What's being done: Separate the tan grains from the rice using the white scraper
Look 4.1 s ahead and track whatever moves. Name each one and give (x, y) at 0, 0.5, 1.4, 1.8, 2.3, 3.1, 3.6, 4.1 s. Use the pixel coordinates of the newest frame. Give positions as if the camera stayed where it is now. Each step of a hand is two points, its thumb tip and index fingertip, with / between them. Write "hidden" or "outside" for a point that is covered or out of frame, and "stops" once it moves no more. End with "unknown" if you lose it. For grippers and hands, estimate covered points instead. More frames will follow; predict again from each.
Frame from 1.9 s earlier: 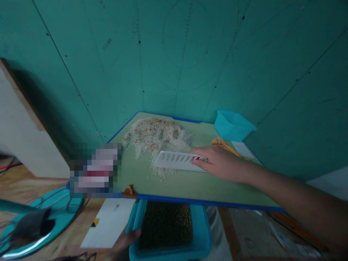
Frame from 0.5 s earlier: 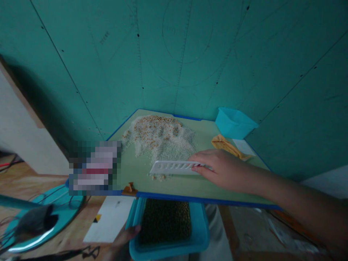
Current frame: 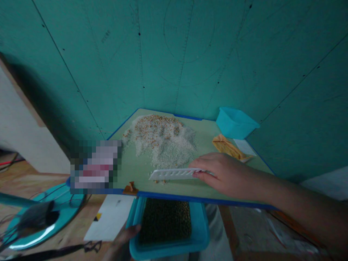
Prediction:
white slotted scraper: (178, 174) (178, 182) (205, 157) (204, 163) (209, 174) (208, 184) (207, 194) (203, 193)
left hand: (137, 221)/(139, 208) (138, 221)/(143, 207) (139, 222)/(143, 204) (138, 222)/(142, 208) (139, 223)/(145, 207) (140, 225)/(144, 212) stops
right hand: (196, 174)/(190, 177) (197, 183)/(190, 185) (217, 159)/(210, 158) (217, 164)/(211, 167) (226, 175)/(219, 178) (229, 187)/(220, 188) (232, 197)/(223, 201) (228, 194)/(218, 197)

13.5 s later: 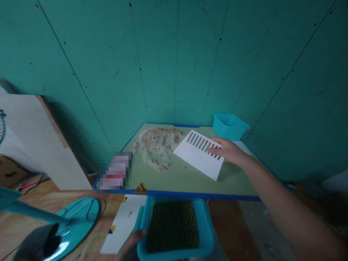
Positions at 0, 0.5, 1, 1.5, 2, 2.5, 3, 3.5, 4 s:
white slotted scraper: (200, 154) (206, 163) (196, 175) (182, 164) (182, 158) (179, 163) (177, 168) (174, 173) (181, 160)
blue tub of green and tan grains: hidden (176, 226) (174, 226) (172, 228) (169, 228) stops
small cluster of tan grains: hidden hidden (162, 175) (162, 175) (158, 171) (156, 178) (154, 185) (152, 191) hidden
right hand: (208, 151)/(204, 146) (209, 154)/(205, 151) (201, 166)/(196, 161) (187, 158)/(182, 152) (187, 153)/(182, 147) (184, 157)/(179, 153) (181, 162)/(177, 158) (180, 167)/(175, 161) (188, 158)/(183, 152)

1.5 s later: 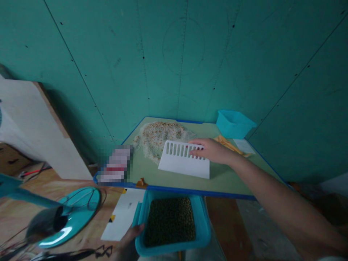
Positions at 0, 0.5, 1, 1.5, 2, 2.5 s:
white slotted scraper: (185, 159) (185, 153) (182, 158) (179, 164) (176, 169) (184, 155)
small cluster of tan grains: (162, 168) (161, 167) (159, 174) (157, 182) (155, 188) hidden
left hand: (144, 222)/(145, 205) (138, 225)/(146, 210) (137, 225)/(145, 210) (138, 225)/(142, 210) (137, 225)/(144, 213) (137, 225)/(144, 212)
right hand: (190, 154)/(185, 147) (190, 148)/(185, 142) (187, 153)/(182, 148) (184, 158)/(179, 153) (182, 162)/(177, 157) (192, 154)/(186, 147)

